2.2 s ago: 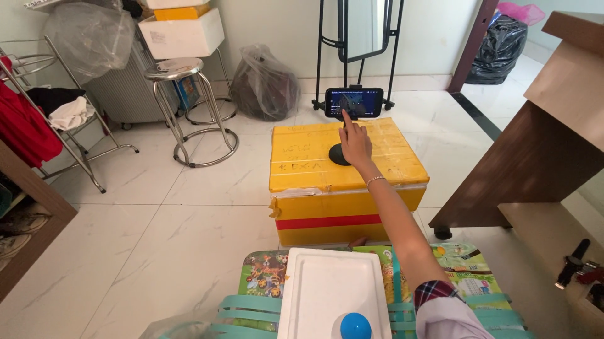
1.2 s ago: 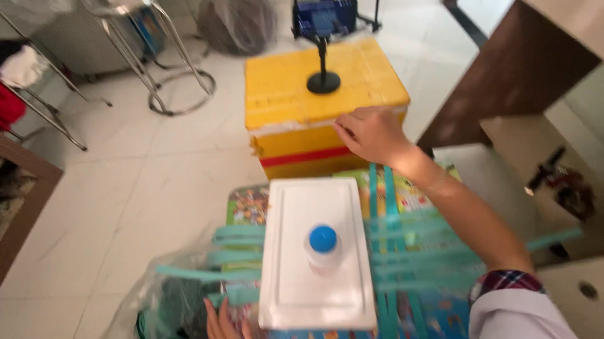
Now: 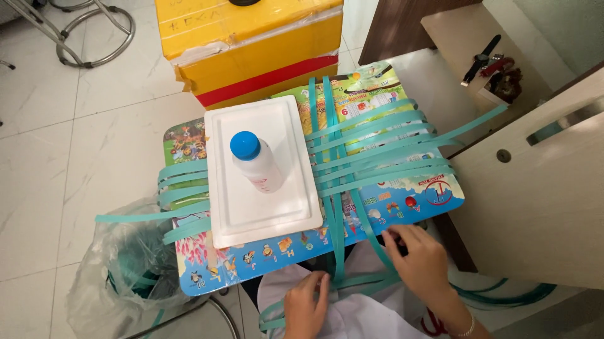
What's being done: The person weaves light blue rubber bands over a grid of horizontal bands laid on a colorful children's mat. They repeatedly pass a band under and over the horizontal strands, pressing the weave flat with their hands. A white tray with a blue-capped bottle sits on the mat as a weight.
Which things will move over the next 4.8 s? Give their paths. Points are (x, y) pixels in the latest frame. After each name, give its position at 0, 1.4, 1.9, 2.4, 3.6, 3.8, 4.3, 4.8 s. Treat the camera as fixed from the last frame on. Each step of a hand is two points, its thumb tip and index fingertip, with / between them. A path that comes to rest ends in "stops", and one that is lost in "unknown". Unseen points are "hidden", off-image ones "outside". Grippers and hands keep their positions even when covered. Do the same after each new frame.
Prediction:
teal weaving band: (361, 212) (361, 237) (355, 240) (354, 241) (351, 235) (349, 232) (352, 234) (351, 239)
left hand: (325, 278)/(327, 279) (358, 272)/(351, 269) (354, 261)/(351, 241) (352, 262)/(350, 239) (352, 258)/(355, 238) (354, 256)/(350, 237) (351, 258)/(348, 239) (356, 259)/(349, 233)
right hand: (385, 237)/(388, 232) (377, 263)/(372, 263) (365, 266)/(357, 273) (362, 262)/(355, 271) (359, 236)/(355, 223) (353, 233)/(346, 218) (356, 233)/(348, 218) (350, 216)/(347, 194)

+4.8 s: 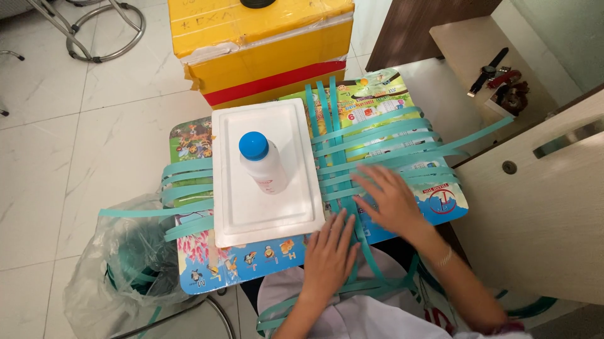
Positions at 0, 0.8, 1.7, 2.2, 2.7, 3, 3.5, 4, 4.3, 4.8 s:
left hand: (359, 243)/(353, 216) (326, 215)/(325, 195) (344, 242)/(342, 223) (348, 242)/(347, 221) (343, 235)/(344, 210) (348, 232)/(340, 204) (343, 228)/(343, 200) (349, 222)/(342, 198) stops
right hand: (354, 198)/(351, 175) (343, 160)/(341, 135) unknown

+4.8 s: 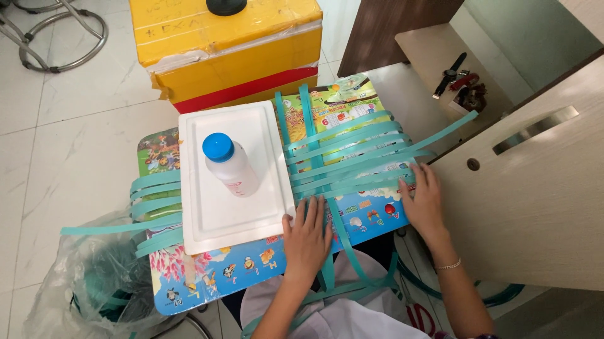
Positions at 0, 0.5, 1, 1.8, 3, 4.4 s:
teal weaving band: (340, 226) (340, 226) (340, 226) (340, 226) (332, 210) (330, 210)
left hand: (330, 221)/(323, 198) (328, 226)/(322, 207) (328, 227)/(325, 208) (324, 222)/(323, 203) (310, 232)/(309, 220) (321, 230)/(322, 211)
right hand: (401, 180)/(411, 165) (396, 180)/(401, 162) (395, 182)/(403, 166) (395, 179)/(402, 164) (333, 214)/(336, 203) (335, 210)/(331, 201)

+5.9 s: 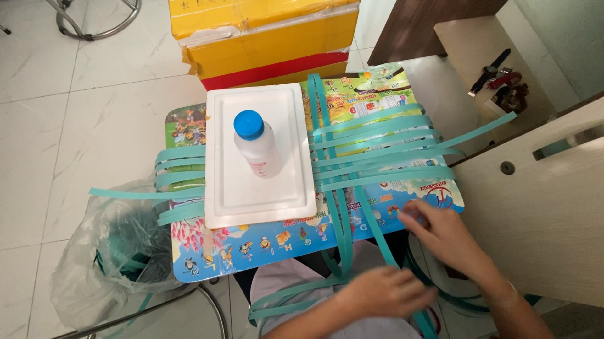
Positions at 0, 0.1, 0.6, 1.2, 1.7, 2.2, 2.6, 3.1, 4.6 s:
teal weaving band: (377, 231) (381, 229) (397, 247) (380, 232) (374, 228) (362, 167) (374, 196) (375, 197) (375, 203)
long teal band: (366, 165) (366, 165) (366, 165) (366, 165) (390, 160) (402, 161) stops
left hand: (417, 301)/(434, 292) (432, 336)/(451, 322) (385, 240)/(387, 227) (364, 168)/(372, 169) (356, 148)/(360, 152) (357, 149)/(358, 150) (347, 176)/(349, 158) (347, 171)/(346, 163) (349, 189)/(350, 171)
right hand: (400, 218)/(401, 219) (388, 204)/(387, 202) (377, 202)/(378, 214) (366, 195)/(359, 198) (354, 171)/(361, 167) (360, 159)/(367, 152) (383, 150)/(368, 161) (379, 150)/(370, 164) (367, 142)/(370, 141)

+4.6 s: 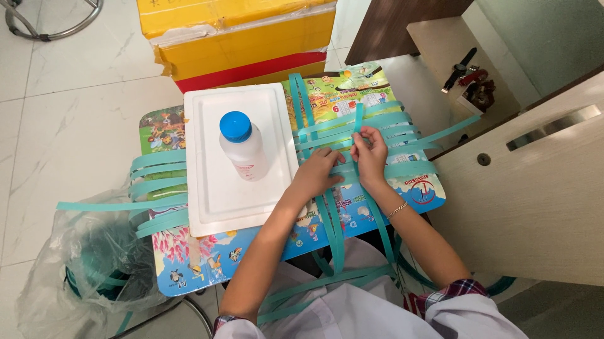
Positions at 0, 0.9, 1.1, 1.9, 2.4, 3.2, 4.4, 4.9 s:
teal weaving band: (366, 193) (365, 191) (365, 191) (367, 195) (369, 195) (359, 181) (367, 189) (370, 186)
long teal band: (396, 151) (396, 151) (396, 151) (356, 164) (356, 163) (355, 159) (406, 156) (406, 156)
left hand: (341, 180)/(340, 163) (339, 180)/(339, 166) (339, 180)/(340, 165) (339, 180)/(338, 163) (338, 180)/(337, 164) (343, 173)/(338, 162) (358, 134)/(366, 133) (357, 154)/(355, 150)
right hand: (356, 133)/(358, 132) (373, 131)/(367, 135) (372, 130)/(367, 135) (390, 162)/(377, 164) (378, 164)/(375, 164) (354, 159)/(352, 179) (391, 160)/(388, 154) (382, 152)/(372, 158)

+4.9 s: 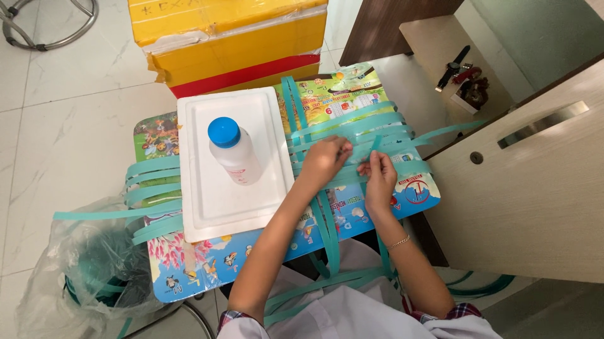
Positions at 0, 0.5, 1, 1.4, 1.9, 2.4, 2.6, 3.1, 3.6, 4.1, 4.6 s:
teal weaving band: (364, 186) (363, 186) (363, 184) (363, 184) (362, 187) (367, 196) (369, 196) (365, 195) (360, 192) (361, 155) (363, 155)
left hand: (350, 155)/(348, 151) (345, 157)/(351, 153) (346, 151)/(343, 154) (348, 152)/(344, 157) (343, 151)/(343, 147) (331, 177)/(332, 167) (332, 178)/(336, 161) (351, 214)/(336, 185) (348, 200)/(340, 175) (346, 196)/(341, 177) (334, 157)/(335, 151)
right hand: (375, 152)/(365, 158) (377, 154)/(366, 165) (368, 155)/(365, 160) (368, 157)/(366, 159) (369, 158)/(367, 160) (353, 155)/(356, 151) (354, 142)/(356, 139) (350, 128)/(353, 124) (358, 110)/(353, 105) (372, 127)/(364, 122) (384, 126)/(378, 128)

